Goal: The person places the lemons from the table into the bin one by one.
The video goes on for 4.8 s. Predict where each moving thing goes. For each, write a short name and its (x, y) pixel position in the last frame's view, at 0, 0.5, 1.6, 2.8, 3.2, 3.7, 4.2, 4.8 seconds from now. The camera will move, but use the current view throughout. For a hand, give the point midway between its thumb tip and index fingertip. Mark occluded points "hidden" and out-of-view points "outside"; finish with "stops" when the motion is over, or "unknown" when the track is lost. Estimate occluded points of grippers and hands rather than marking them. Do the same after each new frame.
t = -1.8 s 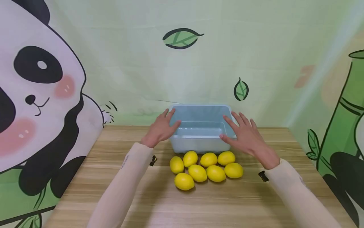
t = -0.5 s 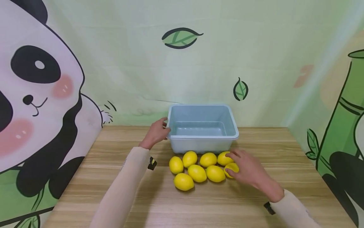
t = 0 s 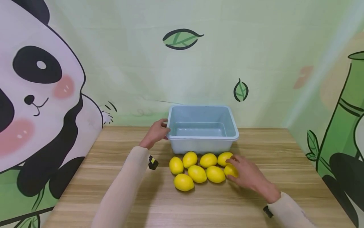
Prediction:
yellow lemon: (231, 171) (231, 172) (233, 175) (232, 145) (229, 132) (225, 120) (220, 113) (213, 108)
right hand: (221, 164) (221, 168) (222, 171) (221, 143) (218, 132) (216, 122) (212, 115) (207, 112)

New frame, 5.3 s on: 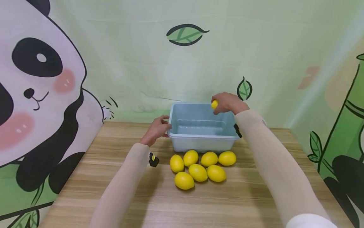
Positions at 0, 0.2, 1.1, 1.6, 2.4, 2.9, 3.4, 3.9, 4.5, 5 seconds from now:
yellow lemon: (215, 104) (215, 106) (213, 124) (212, 134) hidden hidden hidden hidden hidden hidden
right hand: (209, 109) (209, 110) (209, 111) (211, 110) (212, 119) (216, 131) (216, 144) (216, 154) (217, 157) (216, 158)

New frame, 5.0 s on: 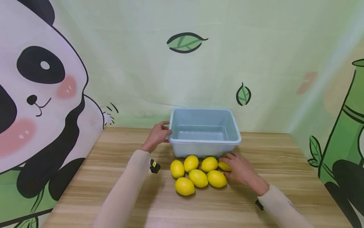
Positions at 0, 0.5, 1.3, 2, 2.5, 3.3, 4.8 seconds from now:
yellow lemon: (226, 166) (226, 169) (228, 168) (227, 163) (228, 153) (227, 134) (215, 110)
right hand: (217, 162) (217, 165) (219, 164) (216, 160) (217, 150) (216, 134) (208, 114)

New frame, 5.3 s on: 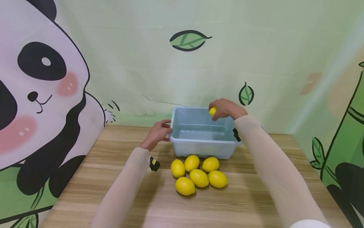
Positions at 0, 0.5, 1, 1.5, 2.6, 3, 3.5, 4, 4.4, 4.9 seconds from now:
yellow lemon: (213, 111) (214, 115) (209, 134) stops
right hand: (207, 115) (207, 118) (207, 116) (207, 116) (210, 131) (209, 142) (210, 156) (206, 170) (206, 174) (207, 179)

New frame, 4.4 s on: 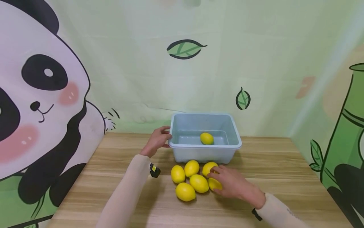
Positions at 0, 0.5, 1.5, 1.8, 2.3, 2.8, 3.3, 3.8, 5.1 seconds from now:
yellow lemon: (216, 184) (217, 187) (220, 176) (221, 166) (222, 148) (219, 132) (216, 120) (216, 113) (216, 119)
right hand: (206, 178) (207, 183) (211, 172) (211, 164) (211, 147) (208, 132) (208, 121) (208, 115) (207, 121)

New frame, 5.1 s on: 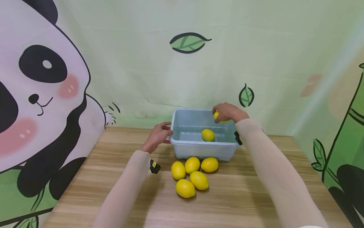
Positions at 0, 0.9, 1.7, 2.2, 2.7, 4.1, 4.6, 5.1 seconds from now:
yellow lemon: (219, 117) (201, 141) (201, 141) hidden hidden hidden hidden hidden
right hand: (209, 118) (208, 115) (206, 124) (205, 135) (205, 146) (204, 163) (203, 164) (204, 167)

